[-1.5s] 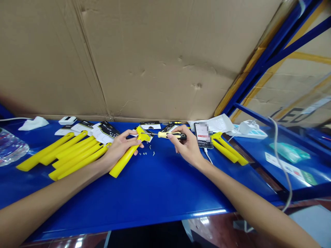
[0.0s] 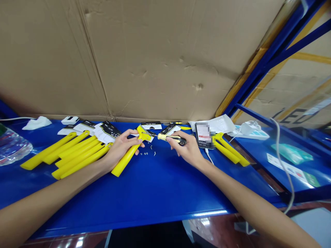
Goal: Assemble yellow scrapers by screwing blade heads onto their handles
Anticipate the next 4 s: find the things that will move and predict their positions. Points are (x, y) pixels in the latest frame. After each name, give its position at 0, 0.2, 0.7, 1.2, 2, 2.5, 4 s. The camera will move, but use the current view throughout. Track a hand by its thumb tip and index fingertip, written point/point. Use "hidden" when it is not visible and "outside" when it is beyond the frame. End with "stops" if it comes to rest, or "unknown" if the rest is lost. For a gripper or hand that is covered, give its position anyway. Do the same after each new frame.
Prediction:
yellow scraper: (131, 152) (131, 151) (131, 151) (131, 151) (132, 152) (131, 153) (122, 146)
yellow and black screwdriver: (167, 138) (166, 138) (166, 139) (162, 143) (167, 139) (167, 139) (157, 128)
left hand: (144, 140)/(138, 134) (144, 140)/(139, 134) (146, 142)/(138, 133) (147, 141)/(138, 133) (147, 143)/(141, 135) (147, 144)/(140, 135) (134, 135)/(129, 128)
right hand: (167, 139)/(169, 142) (166, 138)/(168, 142) (165, 139)/(168, 146) (160, 146)/(161, 148) (164, 140)/(166, 138) (164, 143)/(167, 138) (148, 133)/(157, 131)

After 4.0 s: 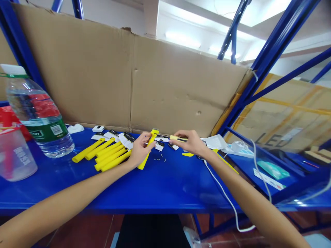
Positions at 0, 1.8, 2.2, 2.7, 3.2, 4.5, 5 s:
yellow scraper: (148, 149) hidden (139, 132) (146, 127) (145, 127) (169, 148) (168, 149)
yellow and black screwdriver: (174, 138) (177, 136) (174, 139) (176, 137) (178, 137) (187, 134) (182, 133)
black and white packaging card: hidden (168, 135) (161, 142) (158, 142) (160, 142) (168, 137) (167, 135)
right hand: (169, 140)/(172, 141) (171, 141)/(173, 139) (171, 148)/(172, 143) (163, 144)/(171, 143) (165, 142)/(172, 142) (175, 134)/(180, 137) (172, 135)/(176, 135)

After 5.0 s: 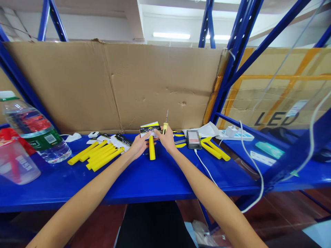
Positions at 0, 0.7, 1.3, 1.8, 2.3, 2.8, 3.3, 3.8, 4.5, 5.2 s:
yellow scraper: (152, 143) (135, 136) (132, 133) (133, 133) (133, 132) stops
yellow and black screwdriver: (165, 126) (160, 123) (156, 130) (156, 129) (156, 129) (155, 129) (153, 131) stops
black and white packaging card: (150, 130) (139, 124) (136, 127) (137, 126) (137, 127) (136, 125) (138, 127) stops
left hand: (153, 131)/(153, 130) (145, 127)/(142, 126) (140, 130)/(136, 126) (140, 131)/(137, 127) (141, 130)/(138, 126) (140, 129)/(137, 126) (142, 130)/(140, 127) stops
right hand: (155, 129)/(161, 129) (159, 124)/(160, 126) (155, 131)/(154, 130) (155, 131)/(153, 128) (155, 130)/(153, 128) (153, 130)/(152, 130) (152, 132)/(149, 129) (151, 132)/(149, 130) (150, 131)/(150, 133) (151, 134)/(153, 134)

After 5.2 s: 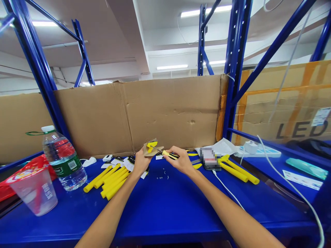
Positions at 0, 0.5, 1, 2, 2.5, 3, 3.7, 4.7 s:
yellow scraper: (148, 152) (149, 153) (148, 153) (148, 165) (151, 171) (133, 174) (125, 185) (139, 178)
yellow and black screwdriver: (165, 153) (166, 153) (166, 153) (174, 150) (178, 148) (177, 151) (214, 149) (216, 140)
black and white packaging card: (152, 149) (153, 149) (153, 149) (151, 147) (162, 154) (147, 162) (133, 166) (151, 165)
yellow scraper handle: (233, 172) (233, 172) (233, 172) (233, 172) (233, 172) (233, 172) (233, 172) (207, 140)
left hand: (156, 151)/(153, 147) (156, 151)/(153, 147) (156, 152)/(153, 149) (155, 145)/(152, 148) (166, 157)/(162, 154) (150, 160)/(144, 154) (161, 156)/(162, 154) (149, 169)/(150, 157)
right hand: (165, 155)/(167, 156) (164, 154)/(166, 155) (164, 154)/(166, 155) (172, 144)/(172, 152) (165, 151)/(174, 152) (175, 156)/(177, 153) (212, 160)/(213, 155) (210, 146)/(211, 144)

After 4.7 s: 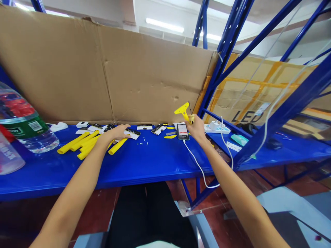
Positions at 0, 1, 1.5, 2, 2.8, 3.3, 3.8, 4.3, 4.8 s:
yellow and black screwdriver: (192, 116) (155, 125) (166, 124) (168, 129) (164, 130) (165, 122) (159, 124) (160, 129) (163, 123)
yellow scraper handle: (185, 115) (148, 130) (136, 134) (137, 136) (142, 144) (142, 145) (141, 151) (139, 145) (140, 146)
metal scraper blade: (171, 133) (171, 133) hidden hidden hidden (165, 137) (158, 140) (147, 126) (148, 127)
left hand: (130, 136)/(131, 127) (142, 122)/(143, 121) (138, 124)/(143, 120) (138, 124)/(146, 120) (149, 130)/(156, 132) (152, 132)/(154, 136) (160, 141)/(157, 146) (154, 130)/(151, 137) (155, 131)/(151, 135)
right hand: (186, 121)/(187, 119) (145, 125)/(149, 129) (161, 128)/(163, 126) (166, 133)/(167, 130) (160, 138)/(162, 137) (156, 132)/(164, 130) (147, 131)/(158, 129) (156, 140)/(160, 135) (158, 129)/(160, 128)

